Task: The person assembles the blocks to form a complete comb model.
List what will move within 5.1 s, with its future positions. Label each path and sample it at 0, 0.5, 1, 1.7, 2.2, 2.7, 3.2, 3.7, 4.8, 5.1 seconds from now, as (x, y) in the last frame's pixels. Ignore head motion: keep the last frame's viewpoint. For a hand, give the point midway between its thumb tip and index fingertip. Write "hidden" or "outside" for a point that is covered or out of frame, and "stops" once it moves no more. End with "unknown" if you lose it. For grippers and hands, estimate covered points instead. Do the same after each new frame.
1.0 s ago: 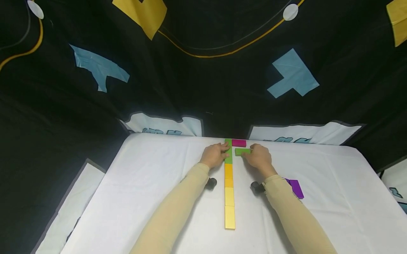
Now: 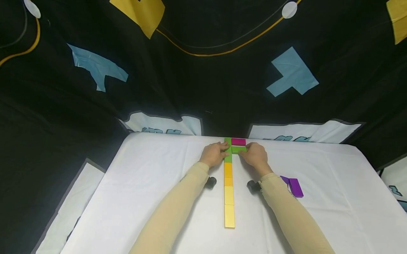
dark violet block: (285, 182) (285, 182) (285, 182) (285, 182) (285, 182) (282, 184) (278, 182) (277, 182) (268, 171) (264, 168)
right hand: (239, 150) (239, 149) (246, 148) (269, 161) (276, 176) (274, 181) (272, 178) (272, 181) (263, 171) (260, 167)

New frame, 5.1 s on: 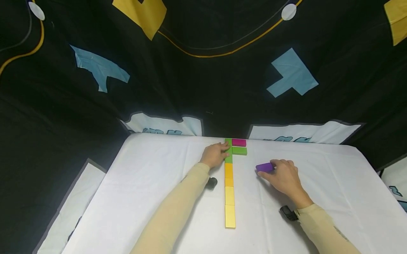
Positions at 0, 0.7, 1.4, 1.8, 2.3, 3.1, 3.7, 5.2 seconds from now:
dark violet block: (265, 168) (254, 163) (246, 161) (243, 161) stops
right hand: (260, 167) (249, 162) (241, 161) (237, 162) (242, 160) (240, 161) (241, 161) (281, 170)

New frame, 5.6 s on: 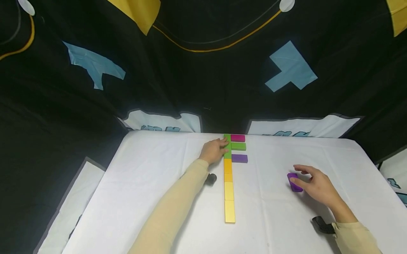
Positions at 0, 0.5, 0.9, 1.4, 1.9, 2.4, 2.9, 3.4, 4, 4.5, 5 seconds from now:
bright purple block: (294, 182) (295, 182) (296, 181) (298, 180) (298, 180) (298, 180) (294, 177) (283, 172) (271, 170) (261, 169) (255, 168)
right hand: (285, 172) (285, 179) (288, 179) (292, 178) (293, 177) (292, 178) (289, 175) (278, 172) (266, 169) (256, 168) (249, 167)

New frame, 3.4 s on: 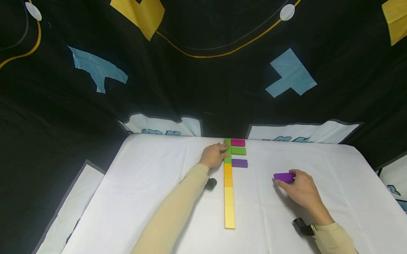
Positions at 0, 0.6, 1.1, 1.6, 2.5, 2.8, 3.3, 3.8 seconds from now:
bright purple block: (283, 177) (271, 174) (261, 173) (255, 173) (244, 174) (244, 175) (242, 174) (241, 174)
right hand: (278, 176) (266, 173) (256, 172) (249, 171) (239, 175) stops

